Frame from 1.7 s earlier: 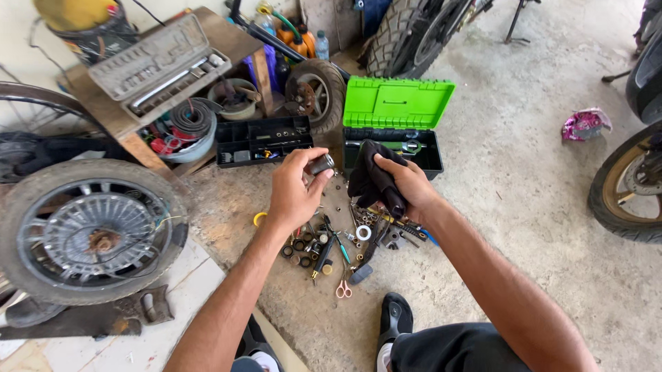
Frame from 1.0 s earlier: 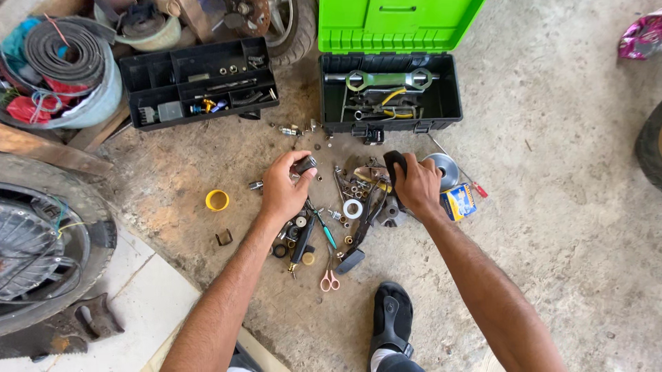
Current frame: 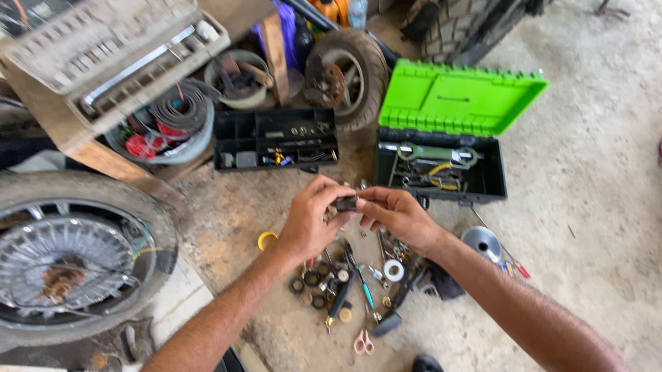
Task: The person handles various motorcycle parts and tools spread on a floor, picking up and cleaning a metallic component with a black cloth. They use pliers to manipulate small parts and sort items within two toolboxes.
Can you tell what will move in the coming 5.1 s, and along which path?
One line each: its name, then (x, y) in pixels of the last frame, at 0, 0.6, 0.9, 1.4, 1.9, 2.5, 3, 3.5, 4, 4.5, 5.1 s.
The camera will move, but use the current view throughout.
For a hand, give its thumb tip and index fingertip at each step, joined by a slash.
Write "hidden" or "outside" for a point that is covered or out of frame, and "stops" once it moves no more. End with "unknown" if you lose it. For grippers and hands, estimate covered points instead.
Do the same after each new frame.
metal socket: (346, 204) (270, 139) (235, 99) (170, 48) (168, 51) (165, 62) stops
left hand: (352, 216)/(352, 194) (287, 171)/(283, 138) (235, 125)/(222, 87) (203, 103)/(187, 75) (205, 107)/(184, 73) (207, 108)/(178, 65) (257, 150)/(243, 119) (312, 195)/(304, 174) (343, 215)/(338, 201) (374, 228)/(370, 216) (382, 234)/(377, 225)
right hand: (361, 205)/(350, 198) (296, 169)/(295, 162) (262, 128)/(265, 126) (201, 84)/(216, 76) (202, 88)/(213, 74) (253, 98)/(263, 89) (323, 139)/(330, 128) (389, 175)/(395, 165) (413, 217)/(417, 211) (425, 238)/(427, 230) (429, 231)/(428, 226)

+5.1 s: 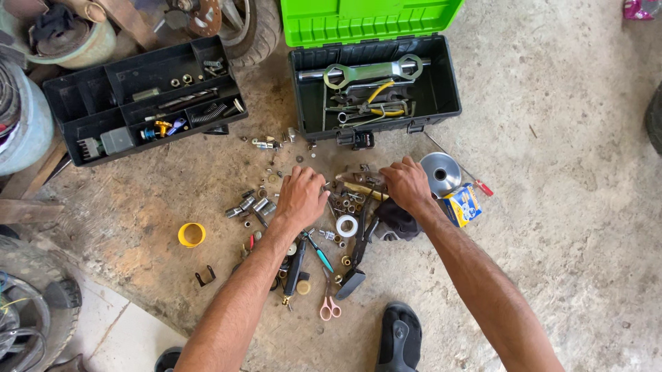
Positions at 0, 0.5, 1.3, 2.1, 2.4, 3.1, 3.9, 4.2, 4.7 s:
black cloth: (396, 218) (396, 218) (396, 218) (396, 218) (396, 218) (403, 217) (411, 303) hidden outside
long chrome cover: (362, 182) (328, 168) (300, 197) (285, 183) (290, 187) (313, 187) (282, 211) (137, 333) hidden
left hand: (327, 195)/(320, 185) (318, 191)/(313, 171) (304, 213)/(294, 193) (267, 189)/(288, 188) (271, 186)/(297, 208) (316, 196)/(318, 203) (354, 292)/(325, 251) outside/(295, 340) unknown
right hand: (383, 180)/(381, 174) (339, 159)/(339, 150) (317, 207)/(315, 204) (336, 182)/(329, 178) (384, 180)/(380, 175) (414, 205)/(410, 189) (461, 253)/(435, 221) outside outside/(375, 315)

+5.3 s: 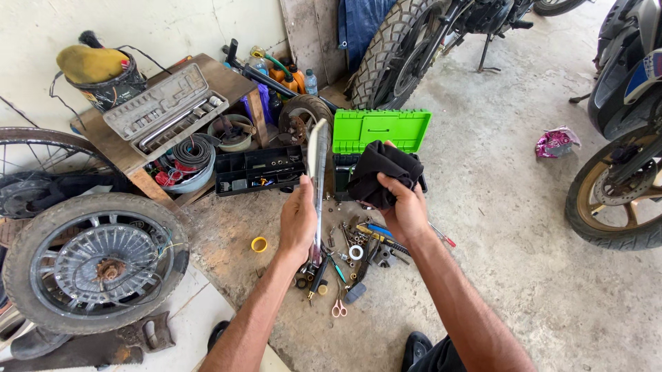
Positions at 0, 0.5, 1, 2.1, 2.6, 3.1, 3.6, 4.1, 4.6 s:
black cloth: (383, 173) (368, 171) (392, 163) (354, 173) (381, 141) (341, 201) (385, 153) (360, 179) (366, 174)
long chrome cover: (317, 186) (325, 194) (334, 193) (356, 181) (348, 192) (330, 181) (354, 189) (344, 200) (341, 202)
left hand: (308, 179)/(321, 199) (327, 190)/(324, 204) (326, 183)/(333, 191) (336, 200)/(339, 175) (327, 182)/(355, 168) (298, 167)/(327, 157) (359, 205)/(350, 184) (343, 211)/(331, 202) (338, 220)/(323, 208)
right hand: (383, 176)/(388, 148) (365, 179)/(371, 156) (374, 172)/(383, 148) (338, 193)/(346, 159) (367, 154)/(380, 130) (337, 217)/(333, 191) (377, 162)/(378, 140) (362, 191)/(354, 165) (366, 190)/(355, 170)

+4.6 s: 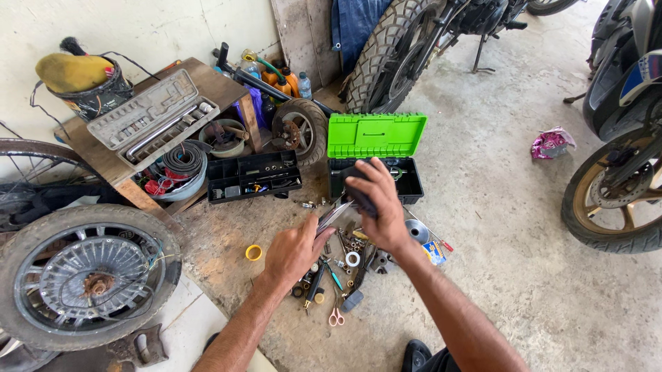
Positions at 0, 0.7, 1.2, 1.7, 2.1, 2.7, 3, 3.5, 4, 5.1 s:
black cloth: (359, 190) (331, 191) (329, 204) (372, 160) (365, 189) (361, 198) (362, 200) (369, 206) (409, 188) (349, 202)
long chrome cover: (334, 213) (317, 168) (322, 172) (339, 200) (315, 171) (313, 188) (311, 193) (326, 212) (344, 216) (346, 183)
left hand: (331, 232)/(315, 220) (309, 180)/(331, 171) (307, 180)/(330, 180) (330, 203)/(348, 223) (322, 180)/(321, 162) (335, 216)/(326, 179) (330, 212)/(280, 160) (321, 232)/(301, 174) (325, 236)/(311, 206) (333, 229)/(317, 205)
right hand: (360, 201)/(348, 181) (326, 202)/(326, 173) (328, 217)/(323, 189) (362, 165)/(367, 142) (371, 182)/(365, 164) (346, 225)/(347, 178) (349, 228)/(347, 188) (365, 231)/(357, 188) (379, 207)/(389, 174) (354, 231)/(334, 201)

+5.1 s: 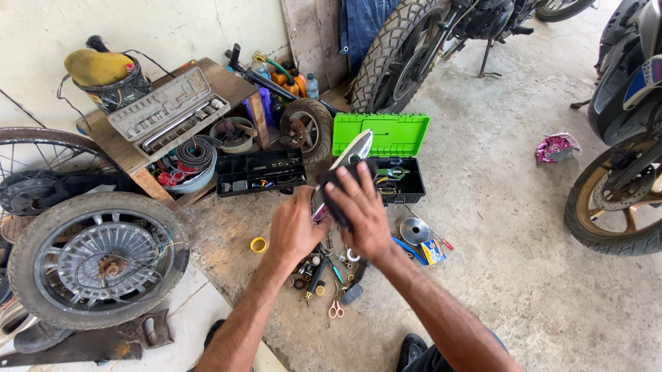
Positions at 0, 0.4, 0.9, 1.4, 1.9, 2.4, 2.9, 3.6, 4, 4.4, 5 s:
black cloth: (342, 190) (366, 159) (325, 197) (391, 162) (325, 186) (339, 182) (346, 168) (338, 190) (382, 169) (391, 199) (376, 231)
long chrome cover: (341, 174) (333, 192) (335, 186) (320, 179) (311, 168) (326, 187) (323, 200) (323, 214) (344, 210) (341, 191) (333, 201)
left hand: (328, 217)/(313, 193) (323, 216)/(310, 195) (301, 211)/(297, 194) (328, 216)/(312, 196) (307, 190)/(296, 166) (322, 206)/(318, 208) (318, 225)/(303, 200) (313, 228)/(307, 211) (316, 228)/(314, 214) (345, 223)/(322, 214) (335, 213)/(320, 216)
right hand: (347, 219)/(328, 187) (359, 179)/(357, 151) (335, 227)/(315, 190) (386, 162)/(383, 146) (326, 197)/(326, 166) (339, 196)/(336, 168) (339, 187)/(336, 158) (333, 214)/(323, 182) (376, 171)/(379, 156) (399, 182)/(393, 184) (374, 225)/(380, 227)

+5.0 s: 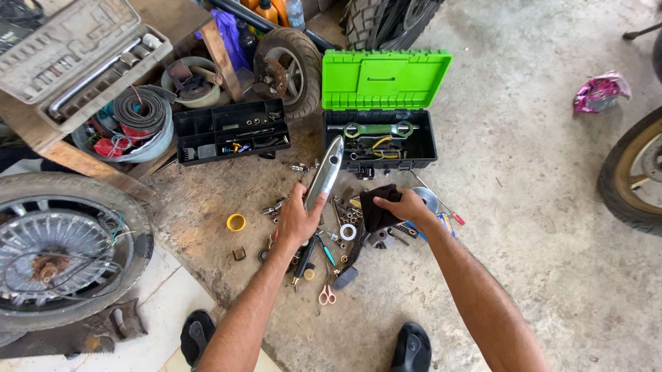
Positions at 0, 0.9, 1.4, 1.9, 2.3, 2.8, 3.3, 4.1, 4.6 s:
black cloth: (379, 208) (367, 230) stops
long chrome cover: (324, 177) (318, 170) (324, 176) (294, 200) (291, 209) (349, 165) (375, 145) (376, 138) (377, 139)
left hand: (326, 194)/(308, 196) (321, 202)/(302, 184) (297, 210)/(289, 178) (261, 233)/(243, 185) (261, 237)/(243, 188) (330, 185)/(325, 150) (355, 157)/(355, 137) (357, 146)/(360, 134) (358, 150)/(357, 133)
right hand: (376, 201)/(384, 201) (368, 200)/(380, 184) (369, 152)/(360, 158) (364, 186)/(360, 179) (338, 229)/(345, 184) (375, 184)/(374, 151) (396, 157)/(395, 134) (393, 144)/(392, 128) (395, 147)/(394, 127)

